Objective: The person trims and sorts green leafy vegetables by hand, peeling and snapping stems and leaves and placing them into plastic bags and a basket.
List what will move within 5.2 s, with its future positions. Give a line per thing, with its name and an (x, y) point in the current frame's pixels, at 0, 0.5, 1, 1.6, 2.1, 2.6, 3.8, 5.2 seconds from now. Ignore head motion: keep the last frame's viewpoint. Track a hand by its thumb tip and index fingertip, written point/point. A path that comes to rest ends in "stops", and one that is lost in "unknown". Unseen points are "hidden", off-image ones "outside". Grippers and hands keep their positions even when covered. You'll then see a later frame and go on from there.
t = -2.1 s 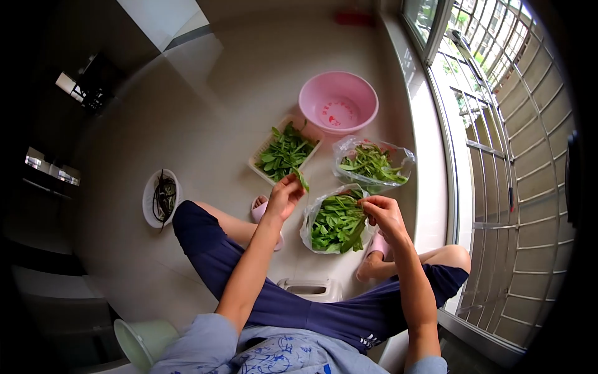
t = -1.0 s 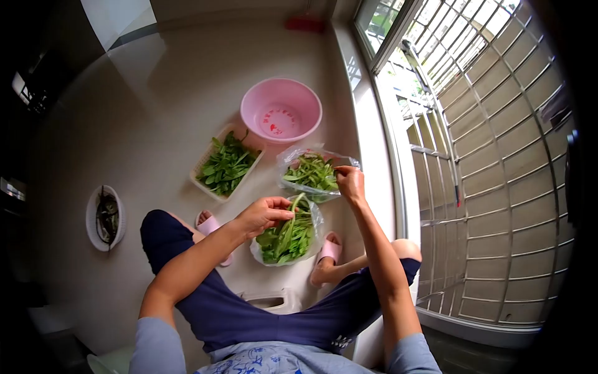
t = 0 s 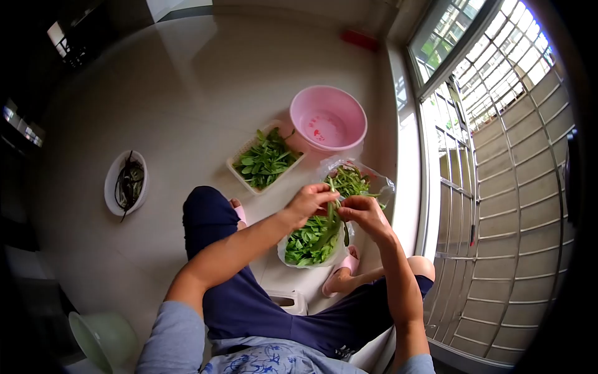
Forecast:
leafy green vegetable stalk: (332, 217) (331, 228) (333, 227) (325, 224) (324, 217) (330, 215) (338, 196) (373, 204)
handful of torn green leaves: hidden hidden hidden hidden hidden (367, 218) hidden (396, 207)
left hand: (336, 193)/(339, 194) (328, 192)/(335, 196) (327, 197)/(335, 202) (325, 194)/(329, 200) (322, 191)/(327, 196) (330, 195)/(337, 199) (328, 183)/(334, 185) (365, 194)/(370, 192)
right hand: (341, 210)/(341, 211) (344, 213)/(338, 215) (346, 216)/(340, 218) (342, 217)/(339, 219) (340, 216)/(337, 218) (356, 200)/(353, 197) (358, 205)/(353, 213) (396, 194)/(395, 196)

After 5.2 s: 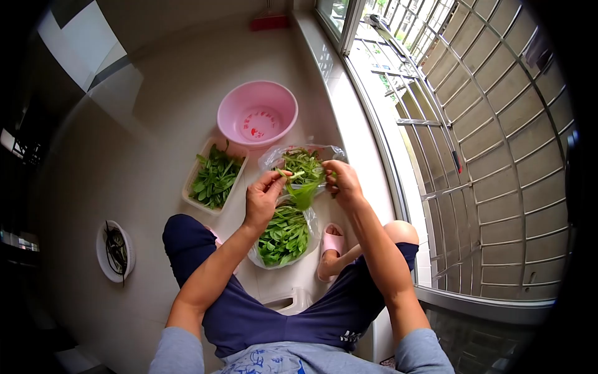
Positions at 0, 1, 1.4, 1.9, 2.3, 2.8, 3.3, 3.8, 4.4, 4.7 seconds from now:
leafy green vegetable stalk: (298, 187) (300, 198) (280, 213) (266, 223) (267, 226) (269, 226) (262, 213) (264, 220) (259, 218) (252, 209)
handful of torn green leaves: (332, 178) (326, 171) (299, 191) (282, 201) (283, 201) (283, 197) (285, 191) (281, 197) (289, 192) (284, 205)
left hand: (284, 180)/(289, 176) (308, 192)/(309, 183) (273, 194)/(276, 196) (255, 202)/(263, 205) (258, 204)/(262, 208) (260, 205)/(266, 208) (250, 196)/(256, 197) (258, 199)/(262, 201) (251, 194)/(254, 197) (241, 187)/(247, 189)
right hand: (326, 164)/(326, 167) (314, 173)/(316, 178) (285, 201)/(289, 203) (274, 212)/(276, 215) (274, 215)/(275, 216) (273, 208)/(274, 208) (273, 198)/(278, 192) (267, 207)/(271, 209) (272, 202)/(274, 202) (267, 226)/(267, 214)

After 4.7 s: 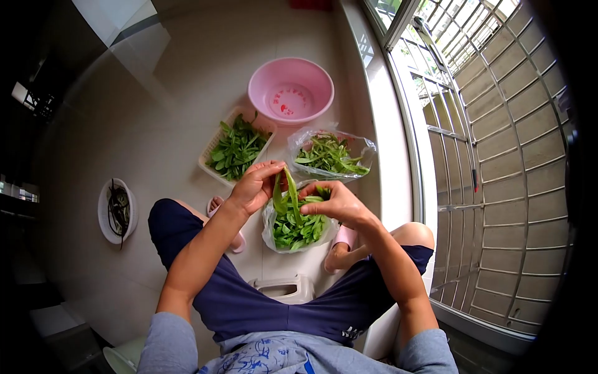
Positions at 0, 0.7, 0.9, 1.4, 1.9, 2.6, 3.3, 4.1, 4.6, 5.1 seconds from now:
leafy green vegetable stalk: (287, 191) (287, 179) (291, 183) (290, 181) (284, 186) (296, 170) (278, 185) (277, 166) (266, 147) (292, 160)
handful of torn green leaves: (322, 192) (336, 179) (339, 172) (320, 175) (345, 139) (315, 165) (317, 173) (322, 180) (343, 172) (324, 168)
left hand: (279, 165)/(284, 168) (277, 156)/(282, 158) (282, 162)/(288, 164) (288, 169)/(290, 169) (275, 166)/(281, 167) (292, 171)/(294, 168) (260, 151)/(270, 151) (250, 144)/(256, 142) (250, 141)/(254, 138) (270, 148)/(275, 146)
right hand: (302, 212)/(302, 198) (335, 172)/(336, 173) (329, 168)/(326, 170) (308, 182)/(308, 182) (345, 141)/(348, 136) (300, 172)/(298, 176) (303, 166)/(295, 167) (306, 178)/(306, 178) (321, 163)/(323, 167) (315, 171)/(316, 160)

